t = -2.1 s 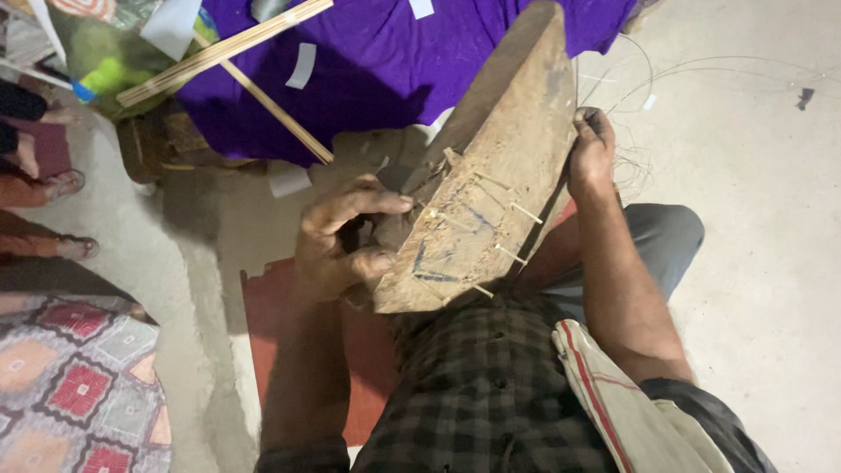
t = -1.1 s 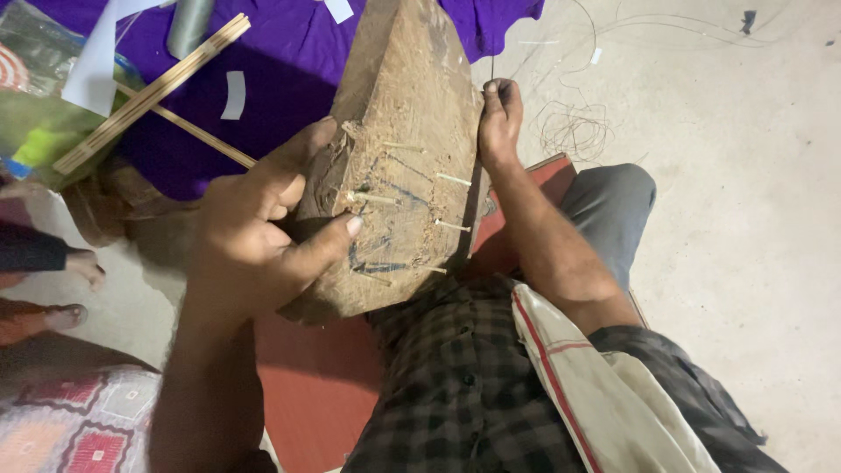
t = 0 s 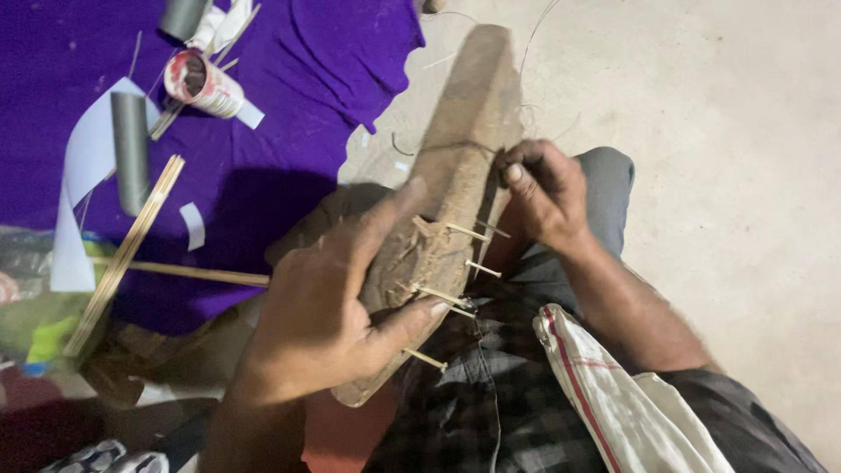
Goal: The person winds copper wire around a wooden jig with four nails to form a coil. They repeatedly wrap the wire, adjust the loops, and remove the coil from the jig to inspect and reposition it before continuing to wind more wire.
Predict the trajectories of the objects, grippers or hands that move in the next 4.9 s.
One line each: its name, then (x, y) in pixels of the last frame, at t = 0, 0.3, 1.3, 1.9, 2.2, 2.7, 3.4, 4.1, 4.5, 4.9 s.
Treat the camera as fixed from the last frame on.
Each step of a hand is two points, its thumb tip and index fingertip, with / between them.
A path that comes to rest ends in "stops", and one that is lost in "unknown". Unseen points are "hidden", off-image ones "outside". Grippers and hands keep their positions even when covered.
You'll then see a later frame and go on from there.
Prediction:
wooden jig with nails: (444, 204) (461, 185) (438, 177) (412, 185) (430, 199) (438, 196) (420, 213) (388, 206) (370, 216) (359, 190)
copper wire: (493, 151) (531, 162) (501, 145) (686, 123) (693, 122) (720, 121) (370, 82) (346, 266) (363, 223) (372, 213)
left hand: (438, 309)/(415, 194) (440, 301)/(464, 238) (426, 285)/(442, 230) (407, 291)/(437, 246) (393, 284)/(421, 233) (401, 279)/(425, 220) (377, 285)/(372, 207) (389, 273)/(393, 222) (360, 237)/(378, 215) (359, 221)/(376, 217)
right hand: (516, 168)/(513, 165) (520, 181)/(517, 182) (497, 171)/(495, 172) (671, 136)/(669, 135) (684, 136)/(677, 137) (711, 136)/(703, 140) (553, 184)/(549, 182) (441, 228)/(416, 220) (430, 219)/(420, 204) (438, 221)/(421, 209)

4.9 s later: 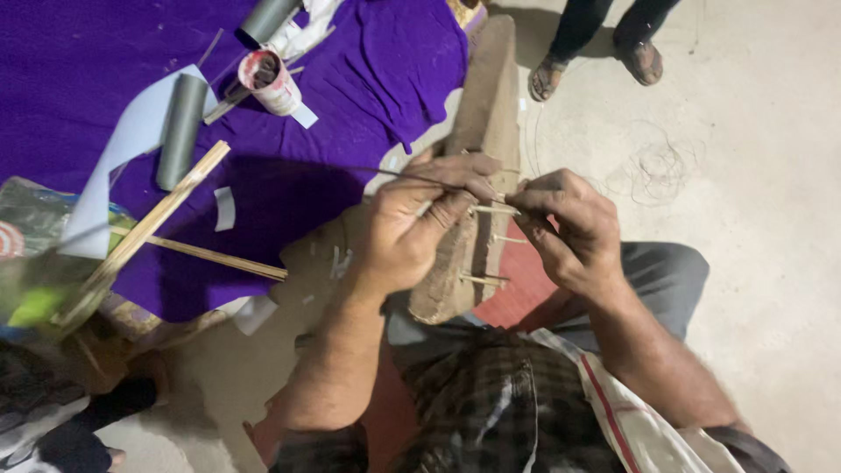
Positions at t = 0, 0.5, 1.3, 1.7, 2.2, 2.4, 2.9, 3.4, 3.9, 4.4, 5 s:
wooden jig with nails: (476, 164) (487, 186) (504, 195) (494, 162) (496, 166) (501, 174) (499, 203) (509, 195) (507, 204) (505, 190) (507, 187)
copper wire: (473, 193) (505, 174) (524, 168) (483, 172) (478, 167) (482, 160) (483, 169) (485, 163) (491, 162) (514, 182) (484, 205)
left hand: (471, 193)/(486, 192) (463, 212)/(481, 198) (440, 232)/(460, 220) (456, 191)/(464, 186) (455, 197)/(459, 189) (457, 199)/(464, 193) (462, 212)/(470, 205) (460, 206)/(468, 201) (455, 186)/(466, 185) (470, 185)/(481, 188) (475, 185)/(483, 186)
right hand: (526, 213)/(516, 197) (535, 173)/(531, 161) (679, 34)/(667, 13) (516, 149)/(506, 136) (502, 148)/(496, 143) (504, 148)/(501, 141) (511, 170)/(506, 164) (511, 189)/(502, 180) (506, 262)/(496, 248) (489, 298)/(516, 300) (508, 148)/(523, 159)

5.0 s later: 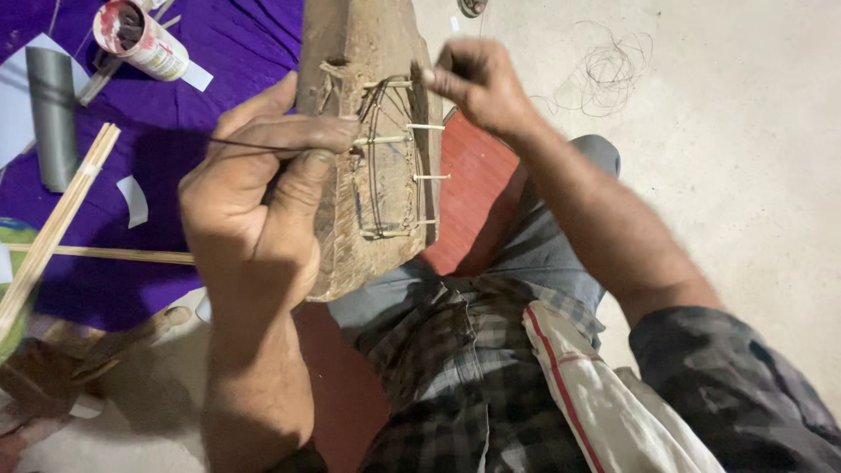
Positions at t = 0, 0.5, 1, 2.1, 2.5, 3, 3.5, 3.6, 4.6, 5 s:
wooden jig with nails: (372, 131) (353, 135) (357, 142) (415, 140) (412, 139) (412, 136) (398, 137) (393, 135) (382, 144) (374, 143)
copper wire: (392, 155) (379, 146) (374, 160) (443, 141) (442, 145) (443, 147) (432, 153) (427, 151) (417, 174) (407, 166)
left hand: (327, 136)/(339, 135) (310, 123)/(326, 125) (310, 134)/(321, 131) (402, 70)/(407, 83) (399, 87)/(405, 94) (403, 79)/(411, 93) (381, 115)/(393, 121) (375, 114)/(387, 123) (375, 147)/(386, 151) (339, 148)/(348, 140)
right hand: (424, 81)/(446, 92) (424, 282)/(427, 280) unknown

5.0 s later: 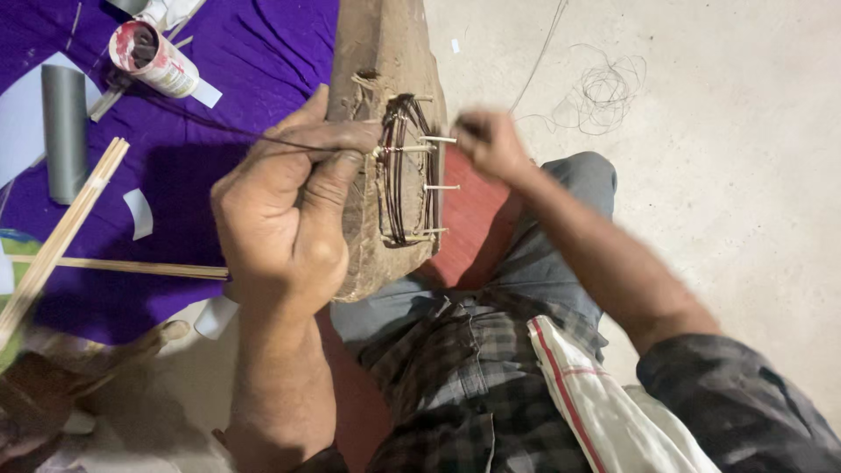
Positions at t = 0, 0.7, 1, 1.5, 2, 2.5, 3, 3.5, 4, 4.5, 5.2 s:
copper wire: (407, 168) (402, 135) (395, 162) (411, 157) (407, 158) (401, 152) (408, 158) (398, 153) (401, 149) (390, 150) (405, 155)
left hand: (356, 142)/(364, 135) (356, 133)/(364, 135) (332, 125)/(344, 124) (358, 111)/(369, 111) (355, 126)/(366, 120) (342, 107)/(354, 104) (353, 121)/(365, 120) (340, 108)/(352, 108) (345, 115)/(357, 112) (323, 107)/(335, 100) (347, 116)/(358, 111)
right hand: (449, 129)/(453, 140) (447, 209)/(449, 202) (443, 126)/(446, 140) (429, 271)/(437, 267) (438, 82)/(449, 86) (438, 278)/(441, 274) (436, 96)/(457, 105) (429, 279)/(430, 272) (428, 55)/(448, 54) (437, 244)/(440, 231) (420, 47)/(440, 40)

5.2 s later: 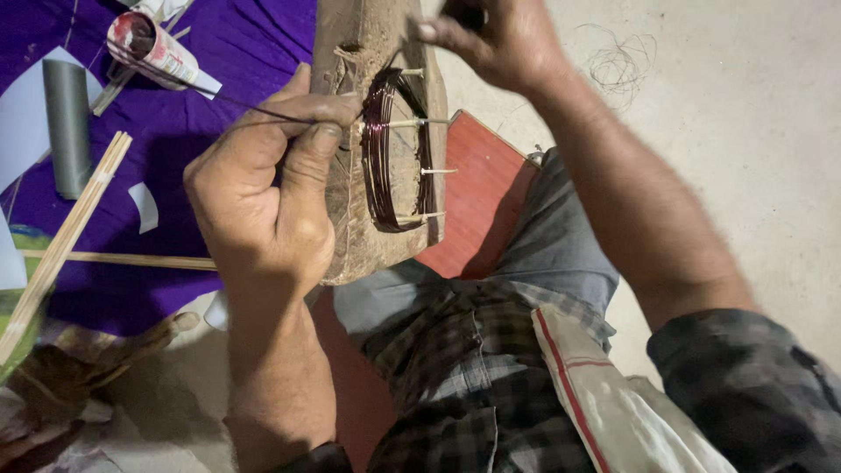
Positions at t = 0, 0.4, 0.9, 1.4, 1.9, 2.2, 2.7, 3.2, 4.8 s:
wooden jig with nails: (381, 131) (392, 126) (405, 105) (408, 101) (389, 110) (388, 114) (393, 130) (399, 134) (402, 108)
copper wire: (397, 150) (401, 151) (398, 155) (395, 154) (384, 145) (385, 143) (395, 154) (397, 155) (424, 137)
left hand: (329, 111)/(339, 106) (336, 111)/(349, 105) (338, 113)/(345, 102) (334, 107)/(338, 93) (302, 101)/(316, 98) (300, 101)/(314, 97) (324, 109)/(338, 105) (325, 110)/(342, 106) (367, 85)/(378, 82)
right hand: (410, 40)/(431, 31) (433, 87)/(447, 88) (431, 93)/(439, 96) (429, 109)/(433, 115) (440, 159)/(452, 170) (440, 226)/(444, 219) (436, 243)/(437, 230) (433, 241)/(434, 229) (456, 80)/(472, 42)

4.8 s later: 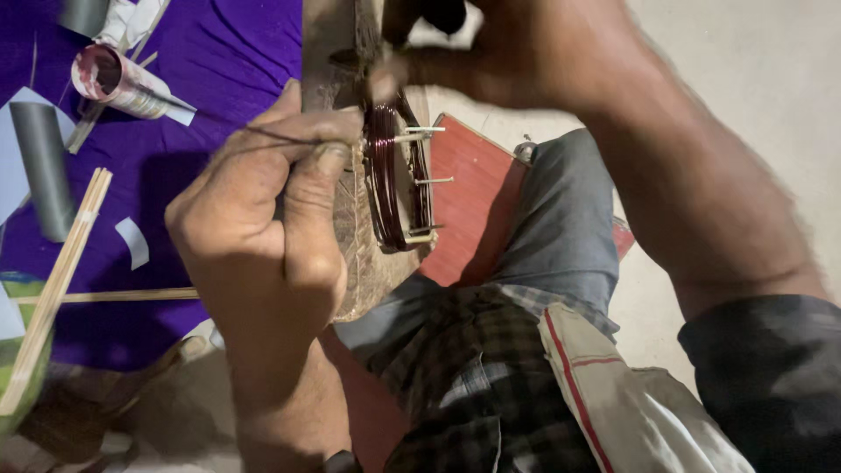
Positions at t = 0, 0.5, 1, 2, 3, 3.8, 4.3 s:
wooden jig with nails: (365, 151) (353, 145) (369, 148) (359, 154) (348, 174) (359, 171) (357, 173)
copper wire: (396, 171) (394, 168) (393, 164) (395, 151) (393, 163) (386, 168) (386, 167)
left hand: (325, 133)/(338, 126) (313, 136)/(327, 148) (308, 135)/(327, 131) (326, 134)/(344, 145) (311, 152)/(328, 164) (305, 163)/(320, 195) (296, 166)/(309, 182)
right hand: (425, 104)/(438, 64) (437, 144)/(454, 154) (432, 196)/(443, 206) unknown

